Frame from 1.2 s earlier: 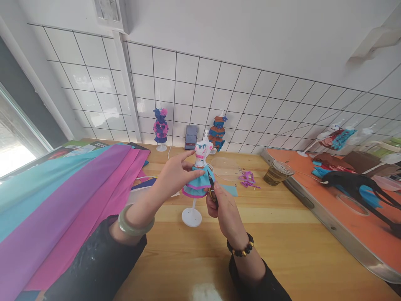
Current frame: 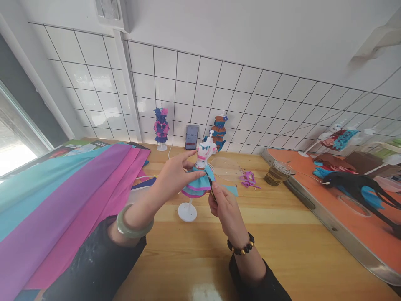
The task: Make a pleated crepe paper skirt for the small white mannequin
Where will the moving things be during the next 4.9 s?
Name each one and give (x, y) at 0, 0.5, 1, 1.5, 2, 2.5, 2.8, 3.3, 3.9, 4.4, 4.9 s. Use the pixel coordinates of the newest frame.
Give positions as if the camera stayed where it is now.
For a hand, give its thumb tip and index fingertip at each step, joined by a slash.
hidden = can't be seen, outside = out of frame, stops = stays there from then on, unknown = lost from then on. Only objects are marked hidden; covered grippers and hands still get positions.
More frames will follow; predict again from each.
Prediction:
small white mannequin with turquoise skirt: (198, 174) (198, 172) (201, 179) (203, 186) (202, 189) (201, 196) (201, 195) (201, 183) (201, 182) stops
black thread snips: (212, 187) (212, 189) (240, 185) (228, 182) (230, 190) (244, 192) (249, 194) (261, 202) (233, 203) (241, 215) (241, 215)
turquoise paper strip with purple edge: (210, 173) (209, 171) (213, 183) (214, 198) (214, 205) (226, 215) (232, 214) (248, 214) stops
left hand: (206, 172)/(198, 150) (205, 170)/(196, 149) (203, 176)/(201, 155) (202, 185)/(206, 162) (202, 188)/(208, 164) (203, 195)/(215, 168) (203, 193)/(211, 165) (200, 179)/(207, 162) (203, 182)/(208, 167) (208, 177)/(203, 166) unknown
right hand: (213, 182)/(214, 199) (214, 183)/(209, 196) (223, 187)/(226, 185) (217, 189)/(220, 189) (218, 199)/(224, 199) (230, 203)/(238, 207) (236, 204)/(239, 204) (252, 205)/(253, 204) (231, 204)/(235, 207) (205, 202)/(211, 206) (204, 196)/(212, 199)

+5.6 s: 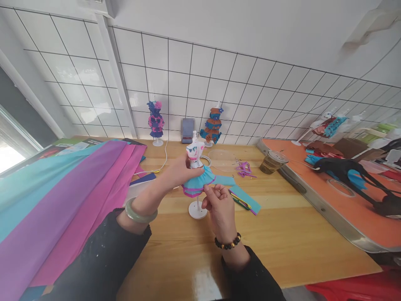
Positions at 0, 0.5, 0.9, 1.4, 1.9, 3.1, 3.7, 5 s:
small white mannequin with turquoise skirt: (197, 174) (197, 174) (197, 174) (197, 174) (201, 178) (219, 182) (217, 180) (216, 164)
left hand: (205, 169)/(201, 161) (205, 171)/(201, 163) (205, 171)/(202, 163) (205, 171)/(201, 165) (214, 174)/(205, 169) (218, 179)/(218, 172) (217, 176)/(213, 171) (199, 158)/(199, 156)
right hand: (206, 184)/(214, 188) (205, 184)/(214, 185) (202, 185)/(213, 185) (203, 185)/(212, 185) (222, 171)/(225, 168) (231, 167)/(227, 151) (223, 181)/(220, 168) (223, 164)/(219, 162)

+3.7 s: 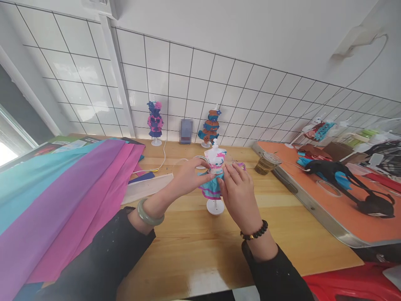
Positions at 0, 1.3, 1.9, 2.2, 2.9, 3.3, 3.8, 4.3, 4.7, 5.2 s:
small white mannequin with turquoise skirt: (215, 179) (214, 163) (216, 167) (216, 168) (218, 167) (218, 167) (216, 167) (216, 167) (214, 168) (212, 169)
left hand: (216, 175)/(211, 170) (199, 157)/(198, 156) (210, 168)/(212, 171) (210, 168)/(209, 174) (215, 174)/(205, 163) (214, 173)/(207, 161) (205, 165)/(199, 157) (206, 169)/(202, 159) (203, 169)/(200, 160) (196, 161)/(197, 155)
right hand: (221, 180)/(218, 167) (221, 163)/(217, 161) (221, 169)/(225, 165) (221, 169)/(223, 167) (223, 168)/(224, 166) (223, 168)/(224, 164) (222, 169)/(222, 166) (221, 170)/(222, 167) (219, 171)/(220, 168) (218, 172)/(217, 169)

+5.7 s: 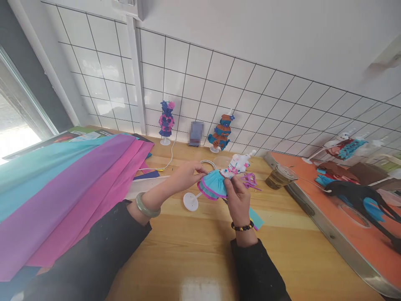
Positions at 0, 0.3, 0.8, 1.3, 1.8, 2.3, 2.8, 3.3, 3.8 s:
small white mannequin with turquoise skirt: (218, 178) (218, 179) (219, 178) (215, 177) (202, 162) (206, 166) (206, 166) (207, 166) (208, 169)
left hand: (208, 174)/(210, 178) (203, 174)/(211, 175) (217, 177)/(221, 178) (217, 176)/(217, 169) (200, 157)/(203, 156) (205, 162)/(206, 158) (205, 162)/(206, 157) (206, 163)/(206, 159) (207, 165)/(207, 160)
right hand: (226, 180)/(221, 176) (225, 180)/(221, 175) (224, 180)/(226, 176) (222, 181)/(227, 169) (216, 179)/(219, 170) (205, 184)/(208, 179) (209, 183)/(212, 173) (205, 183)/(217, 171) (224, 172)/(227, 163)

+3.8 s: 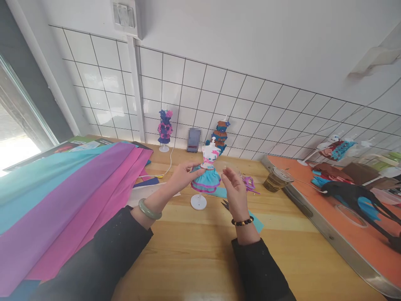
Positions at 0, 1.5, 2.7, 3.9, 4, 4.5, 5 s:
left hand: (205, 170)/(205, 165) (194, 161)/(197, 163) (202, 187)/(198, 169) (203, 169)/(203, 161) (206, 174)/(206, 164) (201, 166)/(200, 159) (189, 156)/(195, 167)
right hand: (222, 177)/(225, 168) (216, 168)/(212, 172) (217, 169)/(211, 172) (221, 176)/(214, 166) (219, 176)/(212, 166) (234, 168)/(229, 161) (244, 190)/(241, 185)

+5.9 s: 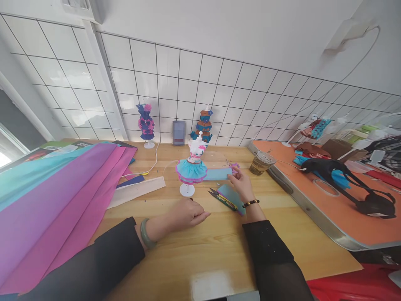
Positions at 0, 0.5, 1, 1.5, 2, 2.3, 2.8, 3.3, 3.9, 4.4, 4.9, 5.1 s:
turquoise paper strip with purple edge: (231, 197) (231, 197) (231, 197) (231, 197) (231, 197) (230, 197) (225, 192) (213, 180) (213, 185) (212, 183) (215, 185) (215, 185)
turquoise paper strip with purple edge: (218, 174) (223, 177) (227, 180) (234, 180) (232, 196) (228, 193) (224, 189) (213, 178) (213, 183) (212, 182) (215, 183) (215, 183)
right hand: (228, 174)/(231, 167) (236, 182)/(237, 175) (237, 186)/(237, 185) (248, 181)/(250, 183) (244, 208)/(247, 204) (240, 207)/(241, 200) (237, 196)/(238, 197) (213, 181)/(214, 178) (215, 181)/(215, 182) (215, 177)/(213, 184) (211, 174)/(212, 169) (210, 175)/(212, 170)

